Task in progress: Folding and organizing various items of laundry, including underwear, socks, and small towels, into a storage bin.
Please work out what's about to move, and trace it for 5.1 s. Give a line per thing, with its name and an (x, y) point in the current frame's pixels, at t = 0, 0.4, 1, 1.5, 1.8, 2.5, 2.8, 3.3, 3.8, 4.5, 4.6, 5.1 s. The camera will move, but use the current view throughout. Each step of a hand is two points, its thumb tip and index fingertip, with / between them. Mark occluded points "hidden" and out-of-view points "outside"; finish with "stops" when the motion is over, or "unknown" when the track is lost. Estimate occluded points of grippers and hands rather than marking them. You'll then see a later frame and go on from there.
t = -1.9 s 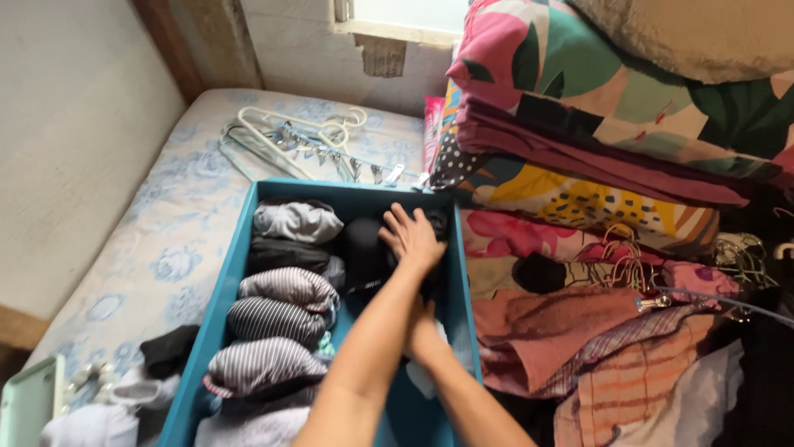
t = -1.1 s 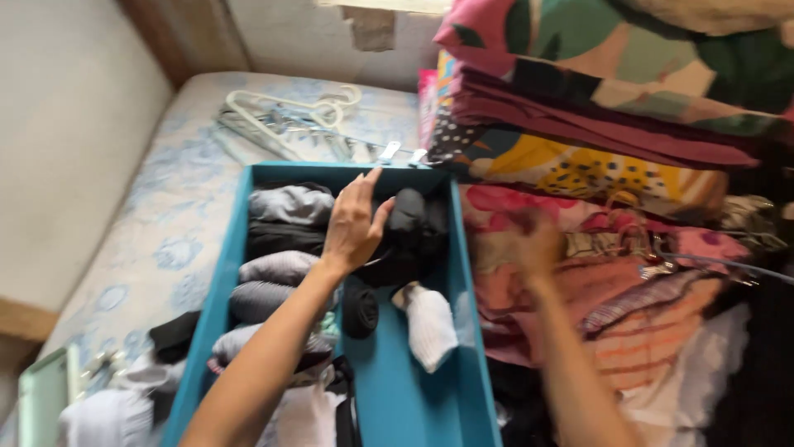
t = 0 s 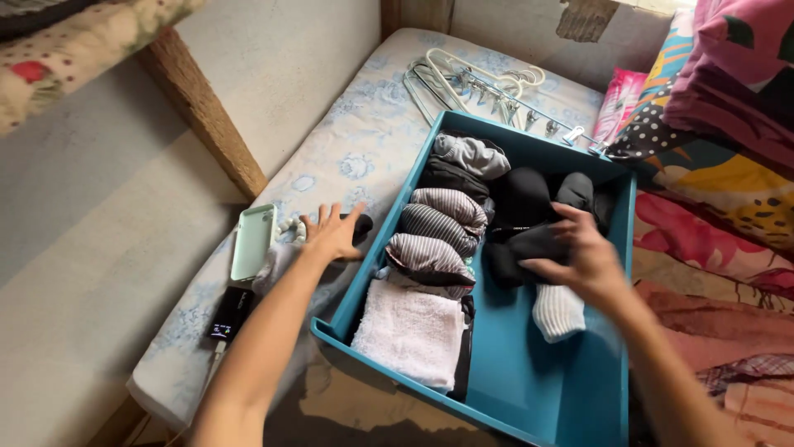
blue plastic storage bin: (496, 279) (496, 279) (496, 279) (496, 279) (496, 279) (467, 311) (478, 317) (460, 290) stops
folded white ribbed garment: (275, 267) (296, 257) (296, 255) (449, 187) (509, 240) (494, 287) stops
black and white sock bundles: (351, 232) (334, 225) (356, 228) (524, 199) (527, 294) (521, 339) stops
rolled black socks: (536, 246) (502, 256) (502, 256) (502, 256) hidden hidden hidden hidden hidden hidden hidden hidden
left hand: (357, 258)/(358, 201) (321, 282)/(302, 227) (317, 285)/(310, 235) (451, 219)/(437, 154) (511, 273)/(506, 212) (369, 236)/(365, 231) (467, 242)/(466, 211) (631, 323)/(630, 273) (543, 322)/(540, 299) (632, 285)/(638, 237) (665, 302)/(676, 256) outside
right hand: (536, 260)/(558, 211) (341, 243)/(333, 199) (338, 245)/(334, 227) (513, 214)/(519, 174) (536, 309)/(534, 276) (593, 317)/(607, 305) (607, 329)/(620, 319) outside/(789, 420) (566, 260)/(561, 253) (603, 261)/(597, 247) (643, 281)/(638, 261) outside

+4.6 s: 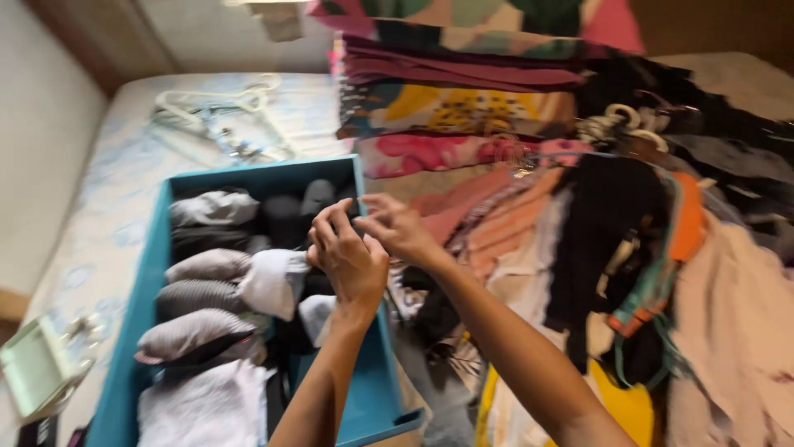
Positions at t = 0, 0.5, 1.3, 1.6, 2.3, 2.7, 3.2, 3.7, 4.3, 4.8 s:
black padded bra: (608, 211) (616, 233) (605, 217) (607, 217) (623, 230) (631, 254) (604, 138) (454, 210) (275, 213) (250, 182)
blue clip hanger with small towels: (620, 159) (620, 159) (611, 177) (634, 183) (663, 172) (692, 166) (629, 178) stops
left hand: (368, 233)/(350, 199) (607, 209)/(582, 200) (624, 187)/(603, 181) (613, 202)/(597, 177) (644, 215)/(615, 177) (641, 238)/(632, 185) (596, 109)/(549, 108) (419, 187)/(431, 178) (265, 179)/(264, 183) (238, 142)/(250, 155)
right hand: (364, 222)/(359, 208) (731, 221)/(741, 217) (605, 173)/(622, 170) (639, 175)/(623, 171) (664, 181)/(659, 174) (684, 172)/(681, 165) (671, 173)/(647, 170) (482, 172)/(463, 170) (293, 185)/(291, 184) (252, 171)/(256, 164)

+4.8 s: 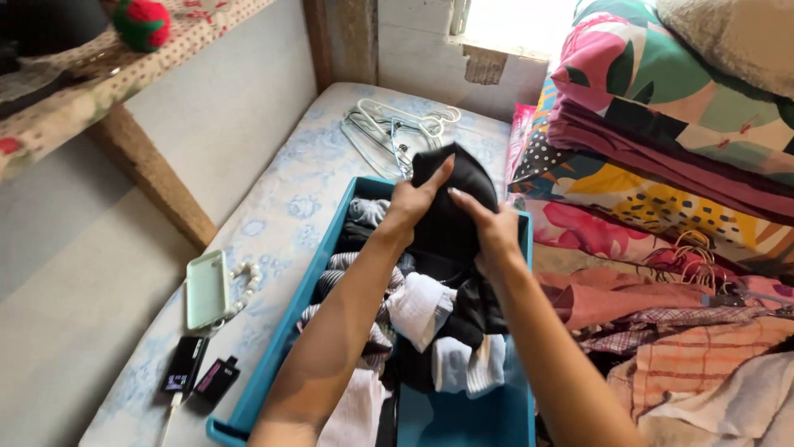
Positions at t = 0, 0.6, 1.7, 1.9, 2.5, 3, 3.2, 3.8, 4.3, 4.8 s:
black padded bra: (453, 205) (543, 180) (470, 246) (461, 247) (435, 242) stops
left hand: (448, 163)/(443, 177) (445, 263)/(452, 224) (468, 274)/(459, 221) (458, 265)/(443, 228) (602, 271)/(589, 257) outside outside outside outside outside
right hand: (457, 194)/(456, 188) (552, 179)/(560, 175) (464, 233)/(466, 213) (497, 236)/(498, 221) outside outside outside outside outside outside

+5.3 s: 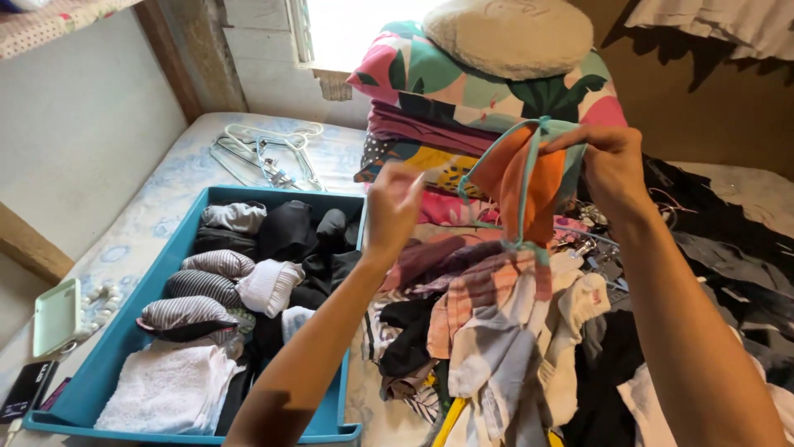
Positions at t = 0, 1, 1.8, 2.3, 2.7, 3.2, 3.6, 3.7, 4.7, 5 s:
orange bra with teal trim: (524, 180) (494, 176) (445, 163) (363, 185) (368, 184) (368, 208) (349, 228) (334, 236) (289, 184) (270, 186)
left hand: (428, 182)/(420, 179) (474, 139)/(475, 154) (405, 126)/(397, 118) (347, 149)/(344, 127) (341, 172)/(316, 199) (357, 192)/(355, 189) (339, 214)/(358, 212) (331, 210)/(331, 207) (288, 200)/(297, 196) (252, 184)/(264, 178)
right hand: (581, 157)/(553, 148) (575, 151)/(552, 161) (486, 195)/(471, 171) (406, 165)/(395, 170) (394, 159)/(390, 153) (410, 204)/(392, 200) (395, 222)/(379, 213) (385, 237)/(378, 237) (326, 173)/(310, 170) (299, 191)/(288, 191)

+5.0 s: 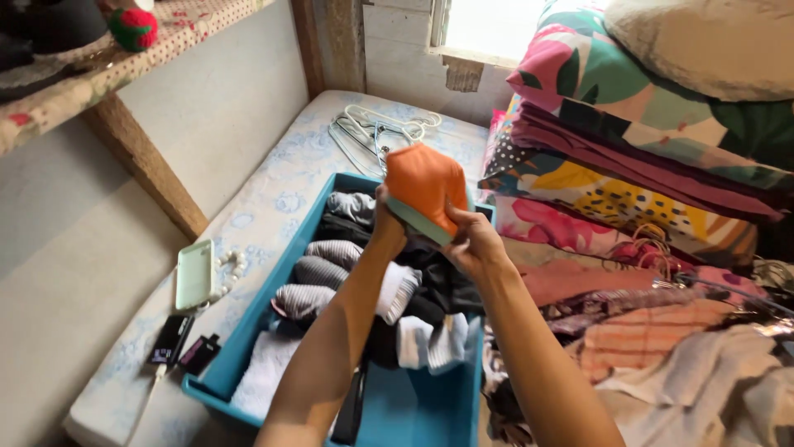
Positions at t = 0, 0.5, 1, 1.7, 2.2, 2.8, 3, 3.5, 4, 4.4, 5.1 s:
orange bra with teal trim: (424, 190) (415, 219) (413, 223) (411, 221) (410, 224) (411, 232) (416, 233) (414, 230) (411, 223) (421, 235) (421, 235)
blue clip hanger with small towels: (783, 314) (783, 314) (783, 314) (783, 314) (783, 314) (783, 314) (783, 314) (783, 314) (783, 314) (783, 314) outside
left hand: (392, 180)/(403, 175) (407, 208)/(404, 179) (420, 248)/(420, 213) (430, 233)/(426, 221) (438, 238)/(437, 217) (438, 255)/(437, 229) (441, 253)/(433, 216) (435, 257)/(440, 218) (434, 259)/(438, 215) (582, 327)/(591, 287) (697, 427)/(698, 405)
right hand: (453, 200)/(436, 195) (433, 222)/(446, 213) (440, 252)/(444, 211) (442, 247)/(450, 211) (445, 253)/(446, 219) (438, 269)/(450, 225) (440, 267)/(457, 223) (457, 284)/(455, 278) (452, 293)/(458, 276) (600, 326)/(611, 310) outside

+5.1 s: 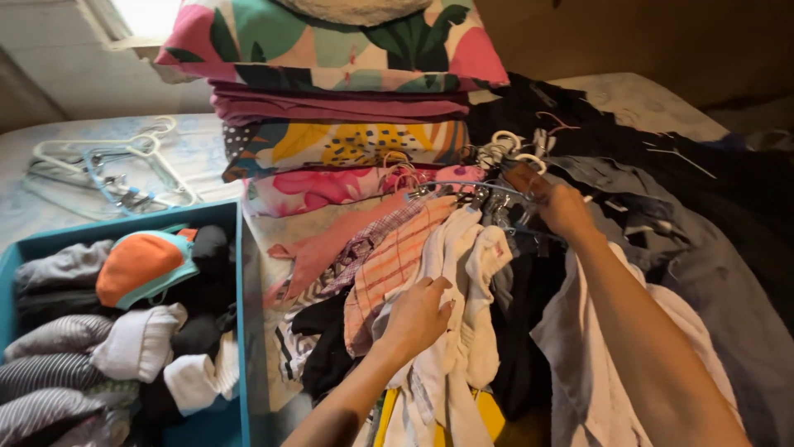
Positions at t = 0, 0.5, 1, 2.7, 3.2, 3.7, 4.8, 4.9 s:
blue clip hanger with small towels: (521, 196) (536, 196) (553, 177) outside outside (643, 19) outside outside
small pink cloth: (329, 246) (329, 246) (329, 246) (306, 197) (325, 222) (358, 266) (360, 331) (360, 331)
left hand: (450, 305)/(448, 286) (478, 287)/(474, 270) (469, 287)/(463, 272) (337, 134)/(333, 112) (417, 164)/(424, 130) (376, 133)/(381, 105) (402, 37)/(383, 44) (427, 61)/(396, 49)
right hand: (537, 209)/(537, 197) (530, 230)/(534, 223) (565, 186)/(558, 180) outside outside (669, 14)/(662, 27) outside outside

